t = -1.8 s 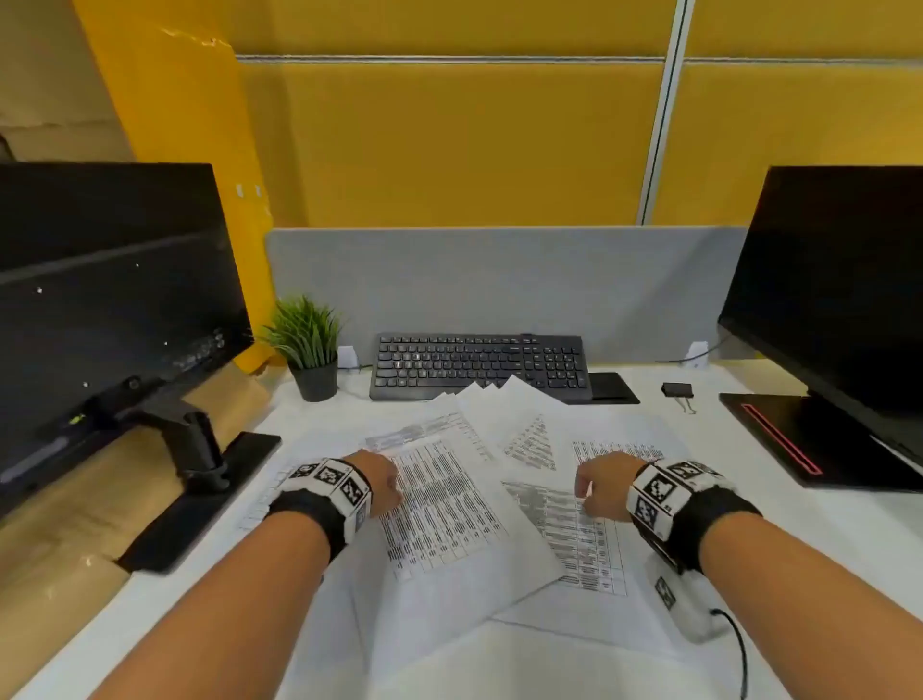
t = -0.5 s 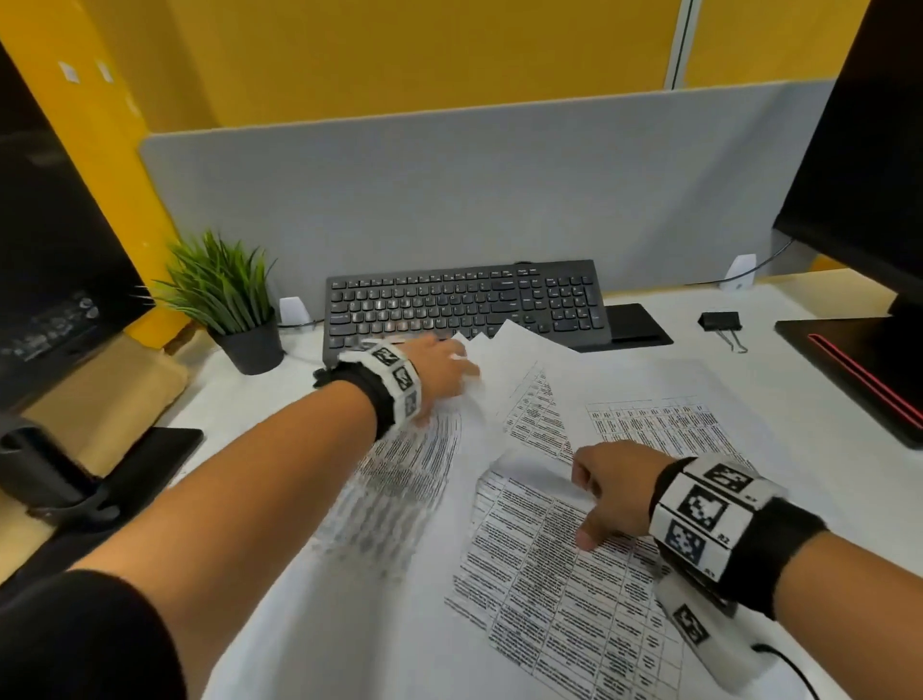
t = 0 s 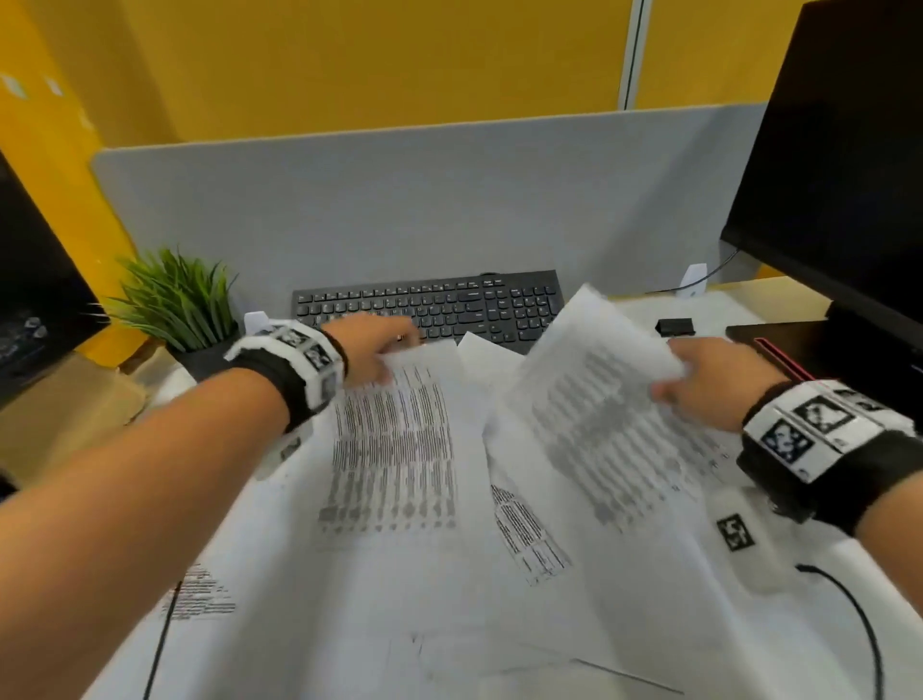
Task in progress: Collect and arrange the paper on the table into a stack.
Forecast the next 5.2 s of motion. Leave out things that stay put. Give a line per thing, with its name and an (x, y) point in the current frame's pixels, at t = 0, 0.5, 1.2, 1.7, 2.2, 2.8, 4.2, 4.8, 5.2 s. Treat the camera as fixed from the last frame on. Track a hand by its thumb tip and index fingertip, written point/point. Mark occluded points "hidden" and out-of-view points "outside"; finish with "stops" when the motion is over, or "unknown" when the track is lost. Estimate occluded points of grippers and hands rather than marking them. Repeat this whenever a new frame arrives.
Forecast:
thin stack of printed papers: (392, 462) (467, 415) (371, 437) (272, 495) (284, 480) (289, 481) (306, 363) (326, 357) (362, 348)
printed paper sheet: hidden hidden (649, 501) (634, 488) (549, 456) (557, 468) hidden hidden hidden
left hand: (395, 373)/(414, 354) (426, 273)/(406, 267) (279, 412)/(275, 388) (184, 466)/(184, 437) (208, 467)/(207, 442) (215, 464)/(212, 437) (240, 363)/(209, 314) (288, 354)/(153, 304) (211, 315)/(189, 290)
right hand: (649, 385)/(657, 359) (538, 280)/(492, 315) (520, 368)/(539, 351) (650, 443)/(697, 416) (546, 393)/(562, 364) (554, 418)/(568, 379) (424, 327)/(439, 275) (466, 335)/(450, 311) (524, 288)/(616, 195)

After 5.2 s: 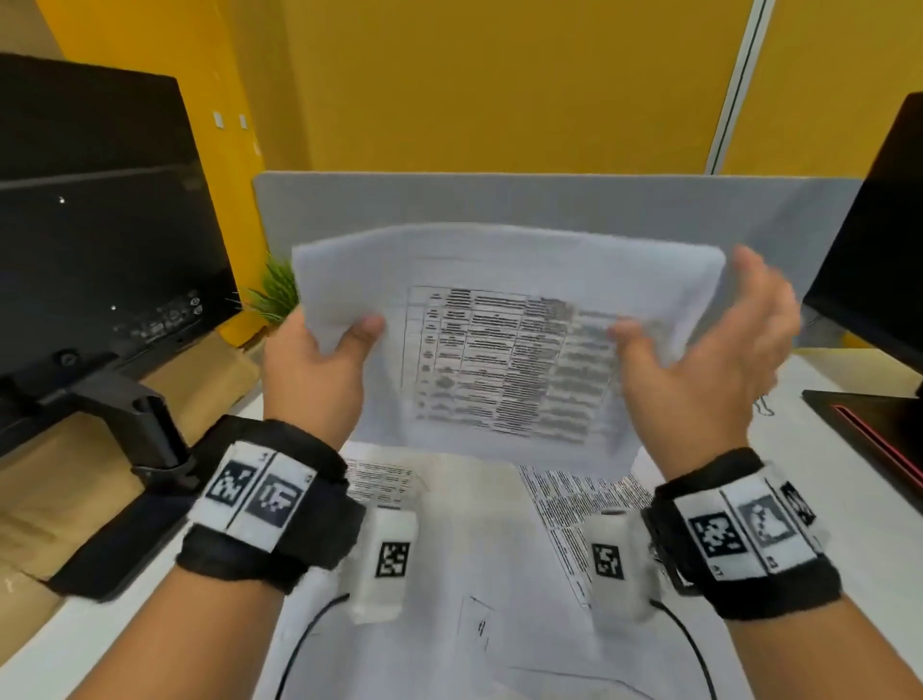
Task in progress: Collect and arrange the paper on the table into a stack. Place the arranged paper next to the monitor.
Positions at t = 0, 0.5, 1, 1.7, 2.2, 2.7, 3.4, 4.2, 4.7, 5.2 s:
thin stack of printed papers: (502, 351) (509, 411) (501, 325) (632, 391) hidden hidden (914, 524) stops
thick stack of printed papers: hidden hidden hidden (555, 533) (555, 533) (555, 533) (581, 522) (616, 496) (598, 535) (593, 478)
left hand: (377, 310)/(367, 289) (385, 382)/(384, 354) (427, 317)/(391, 290) (399, 396)/(400, 398) unknown
right hand: (632, 321)/(727, 253) (625, 375)/(691, 301) (592, 307)/(591, 282) (747, 378)/(730, 352) unknown

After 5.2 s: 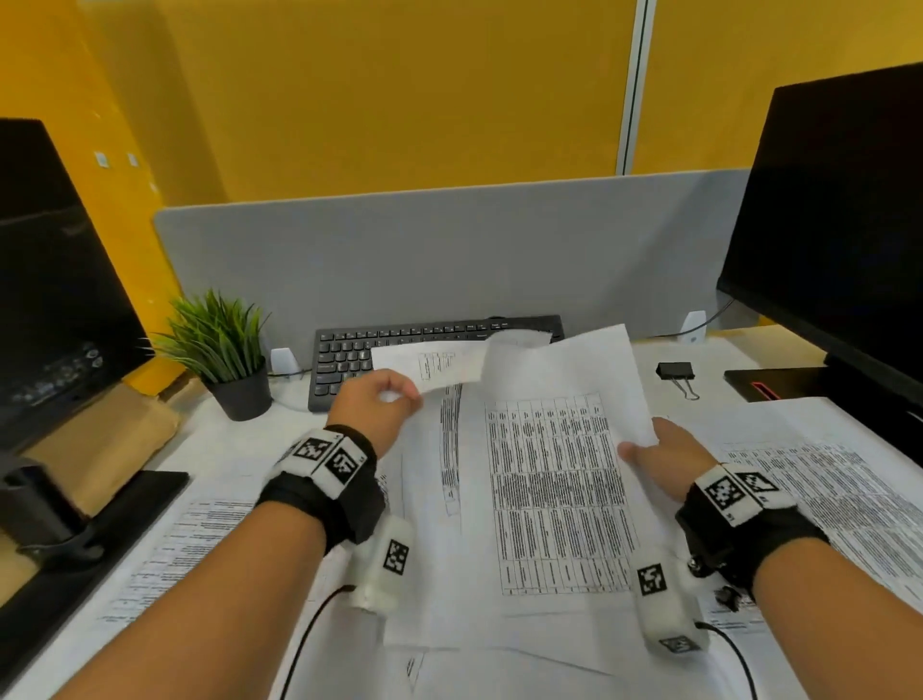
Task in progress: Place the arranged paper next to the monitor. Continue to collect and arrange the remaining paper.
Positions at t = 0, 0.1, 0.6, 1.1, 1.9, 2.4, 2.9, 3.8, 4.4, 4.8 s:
thick stack of printed papers: (534, 483) (524, 465) (479, 444) (466, 460) (293, 404) (298, 421) (285, 373) (299, 455) (276, 444) (232, 486)
printed paper sheet: hidden hidden hidden (612, 623) (557, 579) (550, 567) (367, 387) hidden hidden hidden
printed paper sheets: hidden hidden hidden hidden hidden hidden (563, 504) (542, 510) (541, 494) (418, 494)
left hand: (419, 398)/(423, 398) (402, 379)/(404, 378) (395, 349)/(369, 353) (440, 450)/(408, 420) (231, 432)/(213, 411) (231, 443)/(222, 422) (296, 396)/(308, 381) (230, 473)/(221, 457) (202, 464)/(192, 446) (135, 495)/(138, 480)
right hand: (623, 445)/(628, 436) (614, 420)/(613, 418) (530, 412)/(532, 401) (518, 432)/(518, 415) (564, 498)/(570, 463) (546, 483)/(532, 449) (366, 280)/(370, 255) (526, 499)/(489, 429) (513, 431)/(505, 425) (405, 445)/(399, 440)

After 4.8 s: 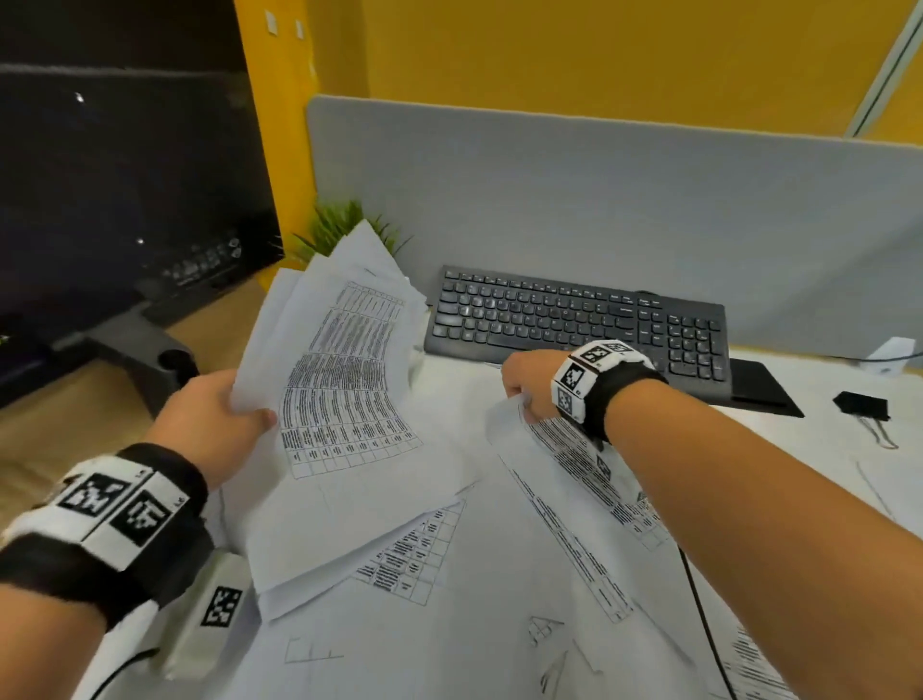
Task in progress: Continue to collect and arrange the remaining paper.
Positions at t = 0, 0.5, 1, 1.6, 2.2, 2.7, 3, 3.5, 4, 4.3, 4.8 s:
thick stack of printed papers: (343, 411) (338, 408) (354, 401) (384, 342) (561, 375) (575, 286) (638, 339) (646, 350) (651, 355) (646, 391) (621, 447)
printed paper sheets: (584, 491) (595, 483) (652, 480) outside hidden hidden hidden hidden hidden hidden hidden
left hand: (271, 405)/(272, 389) (269, 410)/(268, 387) (272, 401)/(268, 372) (308, 344)/(304, 318) (618, 325)/(622, 358) (494, 312)/(471, 267) (566, 361)/(545, 303) (555, 341)/(528, 295) (573, 326)/(404, 188) (530, 264)/(528, 232) (470, 365)/(473, 333)
right hand: (531, 415)/(523, 408) (555, 390)/(548, 385) (641, 317)/(618, 317) outside (738, 133)/(709, 133) (878, 151)/outside (738, 360)/(757, 307) (728, 395)/(760, 363) (796, 350)/(788, 338) (859, 333)/outside (826, 399)/outside

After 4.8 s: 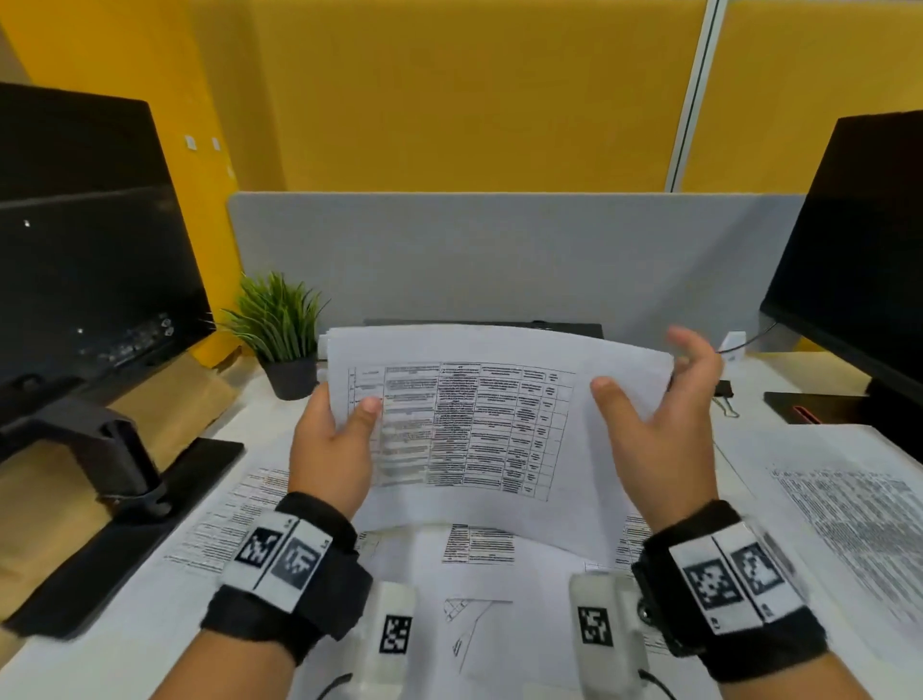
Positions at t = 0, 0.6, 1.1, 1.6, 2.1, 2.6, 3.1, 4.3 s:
thick stack of printed papers: (483, 433) (502, 324) (423, 376) (164, 330) (145, 323) (146, 329) (145, 335) (351, 337)
printed paper sheets: (678, 592) (678, 592) (678, 592) (614, 597) (416, 547) (280, 582) (308, 580) (374, 366)
left hand: (370, 391)/(370, 367) (415, 338)/(402, 309) (358, 400)/(352, 394) (101, 363)/(92, 355) (77, 362)/(72, 355) (75, 374)/(70, 356) (71, 376)/(68, 357) (325, 348)/(325, 334)
right hand: (602, 374)/(665, 323) (596, 311)/(615, 290) (537, 460)/(519, 409) (563, 567)/(501, 562) (341, 488)/(324, 497) (224, 521)/(183, 522) (266, 533)/(242, 523) (439, 191)/(413, 198)

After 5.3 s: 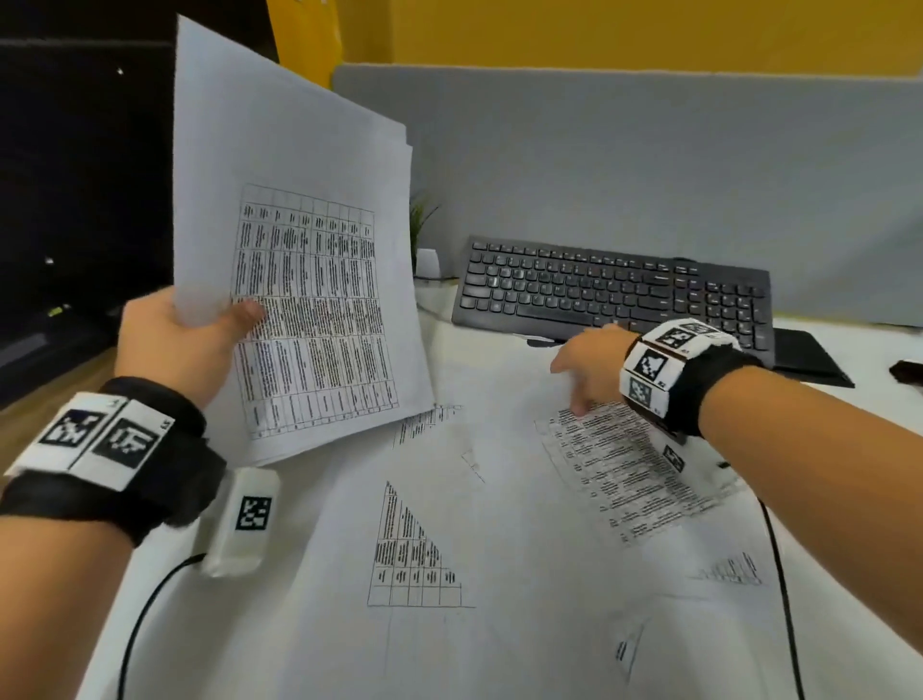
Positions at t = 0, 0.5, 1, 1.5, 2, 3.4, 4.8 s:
thick stack of printed papers: (300, 267) (301, 286) (296, 272) (342, 322) (266, 293) (315, 326) (386, 315)
printed paper sheet: (627, 469) (555, 499) (598, 394) hidden hidden hidden hidden
printed paper sheet: hidden hidden (634, 542) (596, 549) (571, 404) hidden hidden
printed paper sheet: hidden hidden hidden hidden (451, 557) (449, 524) (726, 392)
left hand: (261, 295)/(245, 277) (260, 310)/(243, 290) (244, 298)/(222, 278) (283, 338)/(271, 336) (230, 324)/(214, 303) (267, 367)/(248, 355) (332, 349)/(312, 330)
right hand: (573, 411)/(567, 396) (510, 445)/(462, 393) (606, 311)/(591, 305) (547, 472)/(517, 436) (608, 311)/(610, 302) (504, 458)/(554, 399) (749, 386)/(773, 389)

